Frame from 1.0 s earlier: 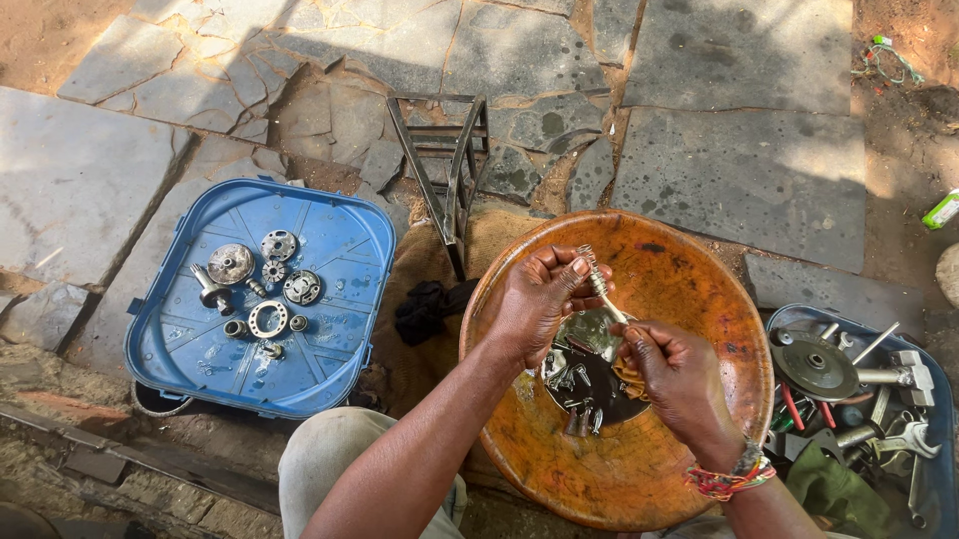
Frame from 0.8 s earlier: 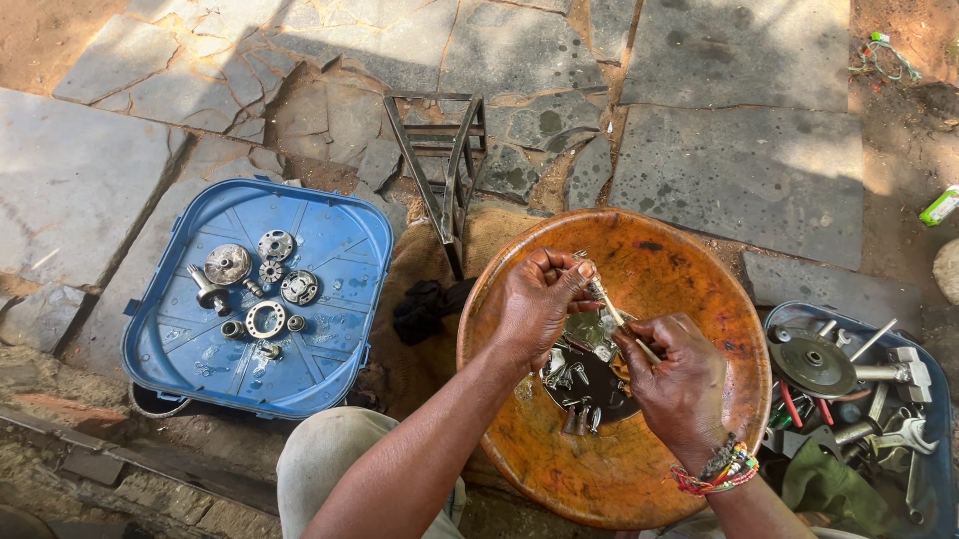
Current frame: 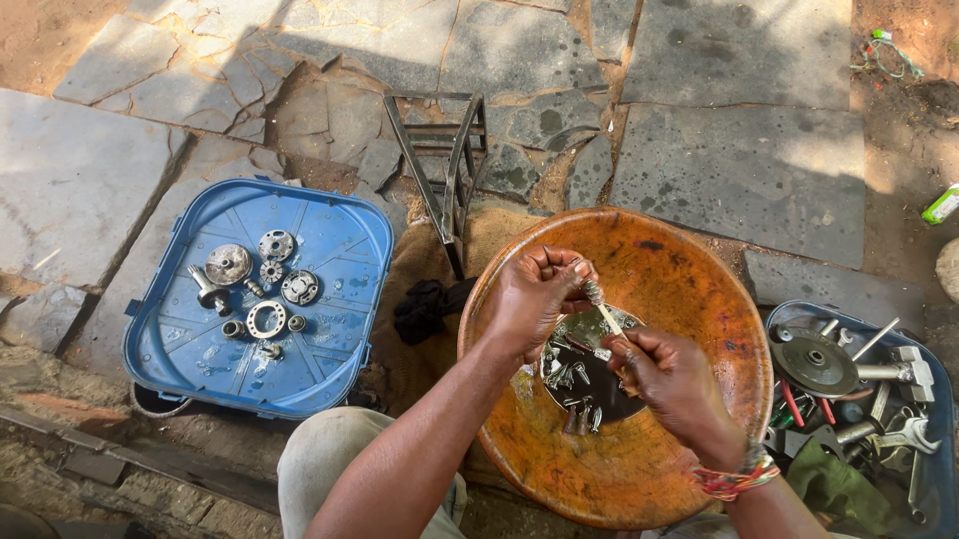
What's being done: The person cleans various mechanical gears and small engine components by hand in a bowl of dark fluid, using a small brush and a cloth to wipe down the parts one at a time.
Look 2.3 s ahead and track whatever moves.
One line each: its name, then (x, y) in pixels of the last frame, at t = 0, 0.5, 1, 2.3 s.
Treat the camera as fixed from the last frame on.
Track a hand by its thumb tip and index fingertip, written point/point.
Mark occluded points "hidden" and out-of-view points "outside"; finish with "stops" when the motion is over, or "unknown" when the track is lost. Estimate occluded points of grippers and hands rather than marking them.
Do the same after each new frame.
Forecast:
small metal coil spring: (589, 284) (581, 285) (588, 301) (609, 320)
white toothbrush: (613, 323) (582, 389) stops
oily yellow-brown rag: (629, 382) (612, 372) (610, 320) (648, 324)
left hand: (580, 264)/(578, 262) (576, 268)/(576, 251) (581, 309)/(582, 281) (604, 301)/(611, 295)
right hand: (612, 348)/(603, 355) (618, 365)/(621, 353) (620, 346)/(616, 300) (663, 285)/(649, 295)

